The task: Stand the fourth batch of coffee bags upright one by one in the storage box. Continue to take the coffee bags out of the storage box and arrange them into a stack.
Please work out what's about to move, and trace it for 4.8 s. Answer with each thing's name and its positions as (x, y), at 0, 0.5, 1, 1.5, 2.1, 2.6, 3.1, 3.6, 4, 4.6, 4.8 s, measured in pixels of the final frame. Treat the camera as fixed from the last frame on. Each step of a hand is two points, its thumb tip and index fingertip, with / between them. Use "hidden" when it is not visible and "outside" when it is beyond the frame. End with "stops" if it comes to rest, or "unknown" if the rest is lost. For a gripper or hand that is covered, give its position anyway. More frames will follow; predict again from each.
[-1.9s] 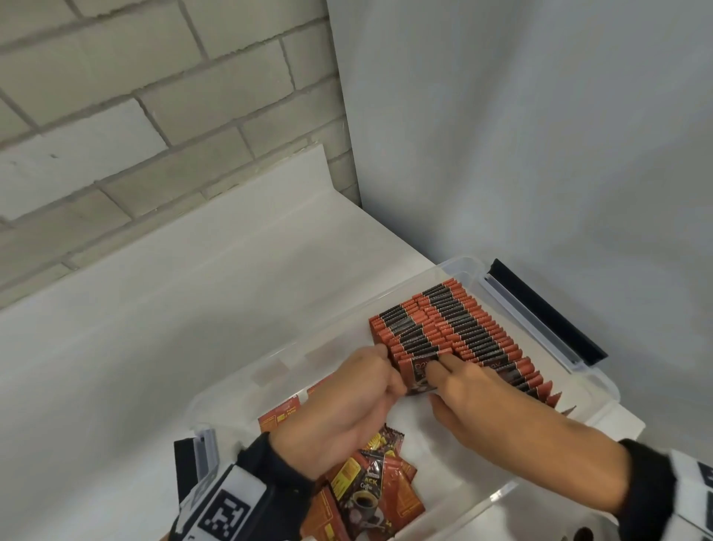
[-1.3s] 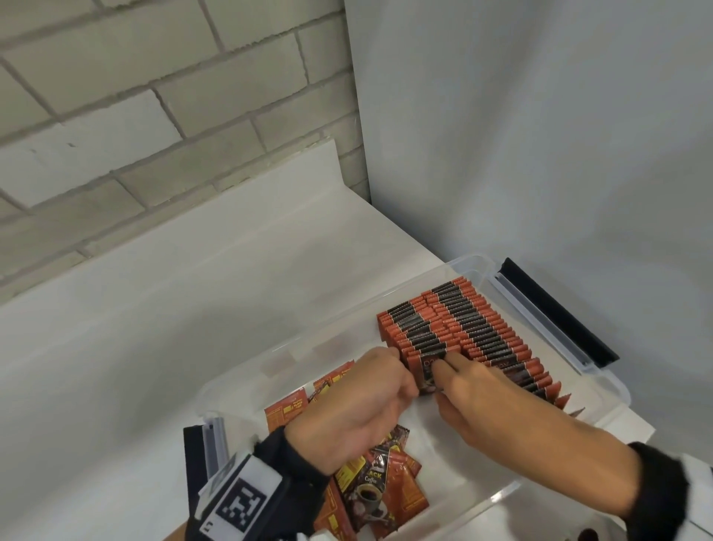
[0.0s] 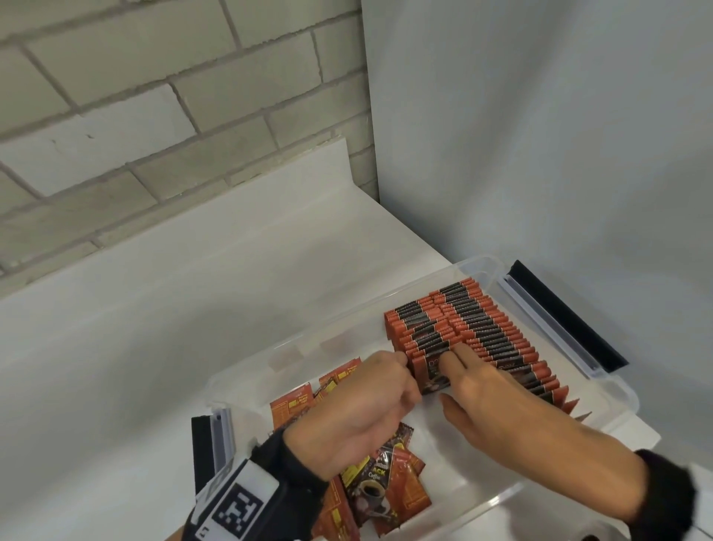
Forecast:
stack of orange coffee bags: (371, 474) (371, 474) (371, 474) (371, 474) (371, 474) (371, 474) (371, 474) (371, 474) (330, 459) (323, 459) (310, 464)
left hand: (413, 407)/(431, 374) (403, 329)/(414, 307) (412, 321)/(406, 331) (389, 336)/(397, 336) (399, 375)/(416, 348) (423, 347)/(446, 339) (416, 387)/(447, 355) (388, 377)/(400, 354) (324, 433)/(334, 379) (315, 466)/(317, 434) (321, 442)/(317, 423)
right hand: (432, 384)/(420, 360) (428, 389)/(415, 361) (423, 389)/(413, 357) (422, 389)/(413, 358) (429, 384)/(418, 357) (432, 381)/(433, 310) (437, 386)/(430, 320) (430, 399)/(424, 383) (363, 444)/(335, 374) (354, 487)/(364, 451) (356, 467)/(369, 459)

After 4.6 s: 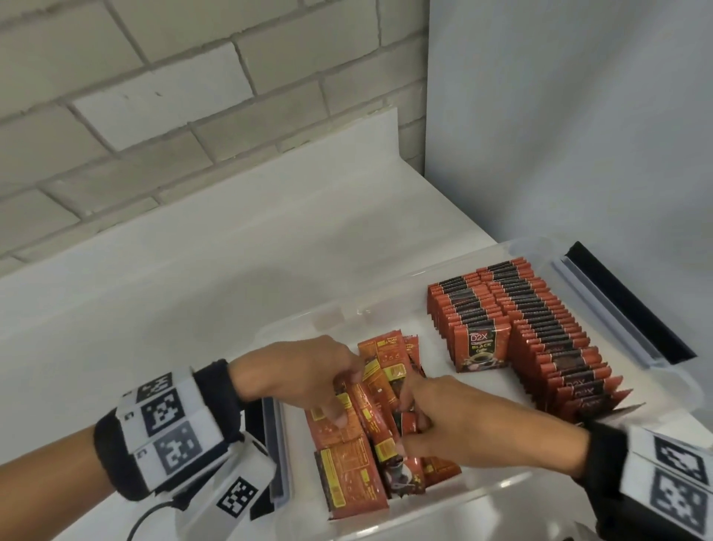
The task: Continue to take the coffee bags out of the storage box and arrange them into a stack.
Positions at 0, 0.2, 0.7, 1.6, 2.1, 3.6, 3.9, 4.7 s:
stack of orange coffee bags: (373, 407) (365, 406) (430, 346) (506, 337) (495, 310) (499, 298) (489, 301) (498, 306)
left hand: (353, 421)/(356, 392) (360, 399)/(357, 382) (426, 330)/(434, 316) (512, 293)/(532, 301) (494, 324)/(516, 262) (478, 275)/(476, 259) (480, 280)/(479, 269) (469, 258)/(485, 275)
right hand: (389, 444)/(399, 413) (394, 426)/(405, 421) (459, 312)/(435, 306) (495, 326)/(501, 272) (535, 309)/(561, 296) (550, 289)/(535, 271) (528, 299)/(514, 280) (544, 291)/(520, 269)

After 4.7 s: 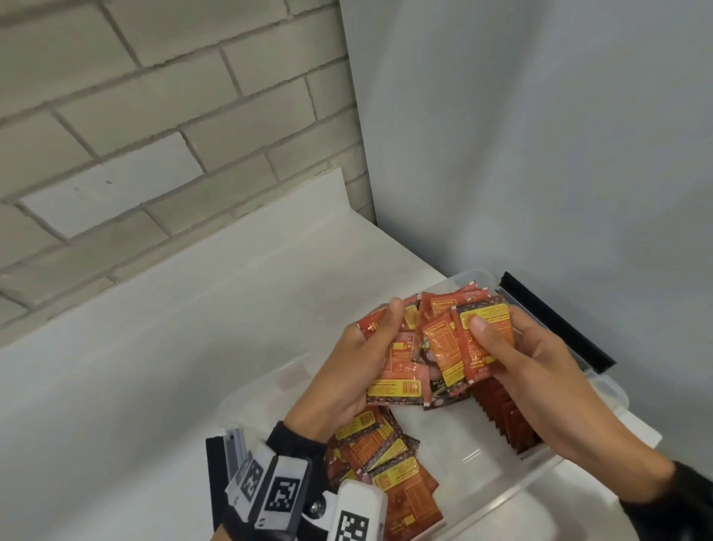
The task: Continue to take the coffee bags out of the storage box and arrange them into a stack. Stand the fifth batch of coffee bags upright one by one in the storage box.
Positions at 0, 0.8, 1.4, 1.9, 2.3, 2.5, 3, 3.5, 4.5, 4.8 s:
stack of orange coffee bags: (435, 346) (439, 344) (448, 340) (454, 358) (463, 387) (466, 390) (438, 346) (423, 343) (405, 325) (380, 303)
orange and black coffee bag: hidden hidden hidden hidden hidden hidden (464, 346) (461, 335) (450, 331) (439, 366)
left hand: (408, 303)/(428, 315) (404, 303)/(411, 306) (493, 362)/(503, 337) (470, 377)/(498, 350) (500, 363)/(507, 345) (492, 356)/(508, 354) (453, 343)/(473, 322) (450, 317)/(467, 310) (446, 336)/(452, 288) (400, 276)/(410, 268)
right hand: (476, 325)/(456, 306) (479, 324)/(464, 306) (477, 337)/(440, 313) (426, 456)/(407, 340) (430, 432)/(423, 328) (431, 433)/(423, 340) (494, 348)/(488, 268) (488, 331)/(477, 306) (489, 320)/(481, 282) (464, 356)/(460, 351)

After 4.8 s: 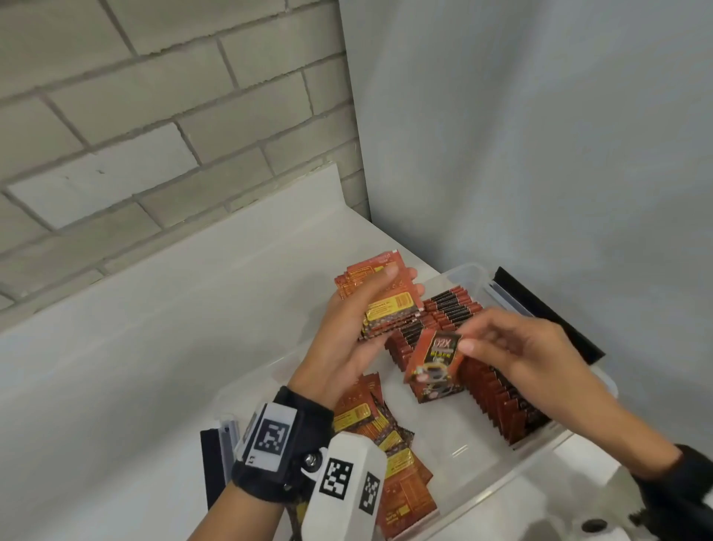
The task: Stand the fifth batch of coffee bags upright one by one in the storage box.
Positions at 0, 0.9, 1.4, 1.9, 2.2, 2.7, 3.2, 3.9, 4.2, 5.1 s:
stack of orange coffee bags: (377, 296) (386, 301) (389, 303) (398, 311) (413, 325) (395, 306) (381, 298) (390, 301) (391, 305) (410, 321)
orange and black coffee bag: (435, 357) (438, 377) (436, 375) (437, 378) (437, 378) (437, 378) (437, 378) hidden hidden hidden
orange and black coffee bag: (387, 293) (396, 300) (405, 305) (430, 318) (463, 316) (448, 321) (451, 318) (436, 380) (440, 383) (442, 384)
orange and black coffee bag: hidden hidden hidden hidden (415, 327) (398, 311) (385, 300) (396, 302) (397, 306) (455, 305)
left hand: (397, 268)/(406, 261) (408, 284)/(410, 277) (417, 292)/(416, 273) (442, 308)/(440, 282) (430, 285)/(444, 298) (436, 303)/(437, 278) (402, 270)/(413, 270) (408, 280)/(416, 277) (410, 286)/(416, 270) (402, 269)/(443, 285)
right hand: (459, 348)/(455, 343) (460, 389)/(458, 372) (438, 393)/(444, 351) (466, 339)/(455, 326) (488, 321)/(485, 316) (486, 307)/(468, 311) (477, 334)/(467, 316) (457, 395)/(460, 381) (459, 398)/(452, 375) (475, 332)/(472, 324)

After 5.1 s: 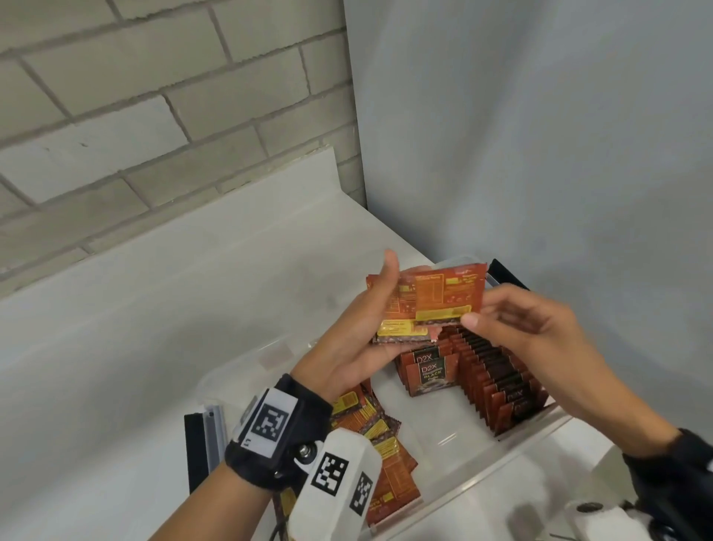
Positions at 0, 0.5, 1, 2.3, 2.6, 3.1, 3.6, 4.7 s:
stack of orange coffee bags: (401, 310) (409, 336) (393, 300) (389, 296) (388, 297) (395, 305) (413, 322) (399, 300)
orange and black coffee bag: (448, 296) (461, 355) (453, 307) (431, 377) stops
orange and black coffee bag: (402, 313) (409, 342) (396, 305) (394, 298) (402, 301) (422, 311) (458, 322) (456, 306)
orange and black coffee bag: hidden hidden hidden hidden hidden hidden (414, 323) (402, 303)
left hand: (395, 257)/(437, 275) (453, 326)/(471, 313) (434, 297)/(437, 263) (409, 281)/(416, 263) (418, 286)/(420, 273) (436, 300)/(441, 278) (409, 262)/(454, 298) (445, 320)/(452, 268)
right hand: (467, 324)/(464, 316) (478, 321)/(462, 314) (463, 337)/(455, 318) (449, 388)/(448, 371) (452, 379)/(456, 365) (454, 345)/(445, 312) (483, 323)/(475, 314) (464, 331)/(456, 324)

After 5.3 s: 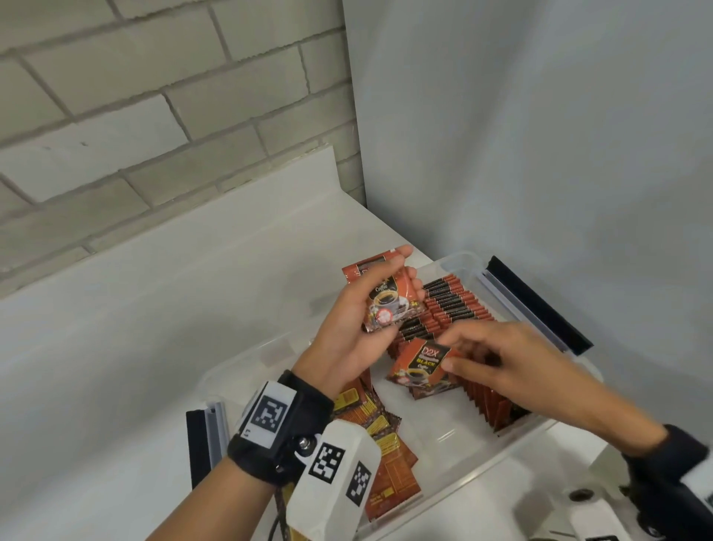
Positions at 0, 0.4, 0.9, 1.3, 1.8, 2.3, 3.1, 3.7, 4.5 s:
stack of orange coffee bags: (384, 291) (385, 293) (388, 293) (394, 296) (397, 304) (398, 304) (396, 303) (398, 304) (412, 325)
orange and black coffee bag: (422, 364) (432, 379) (433, 378) (434, 380) (435, 380) hidden hidden hidden hidden
orange and black coffee bag: (390, 294) (389, 295) (392, 295) (400, 298) (427, 320) (443, 366) (438, 385) stops
orange and black coffee bag: hidden hidden hidden hidden hidden (400, 306) (399, 305) (412, 312) (451, 301)
left hand: (402, 259)/(415, 249) (402, 261)/(416, 252) (401, 276)/(419, 253) (419, 282)/(429, 256) (448, 317)/(448, 277) (430, 277)/(440, 277) (414, 283)/(423, 275) (434, 300)/(438, 283) (396, 253)/(452, 293)
right hand: (440, 368)/(428, 359) (448, 387)/(444, 373) (453, 388)/(441, 373) (442, 380)/(435, 362) (471, 304)/(454, 287) (458, 349)/(453, 344) (462, 403)/(460, 380) (463, 401)/(453, 372) (471, 315)/(469, 310)

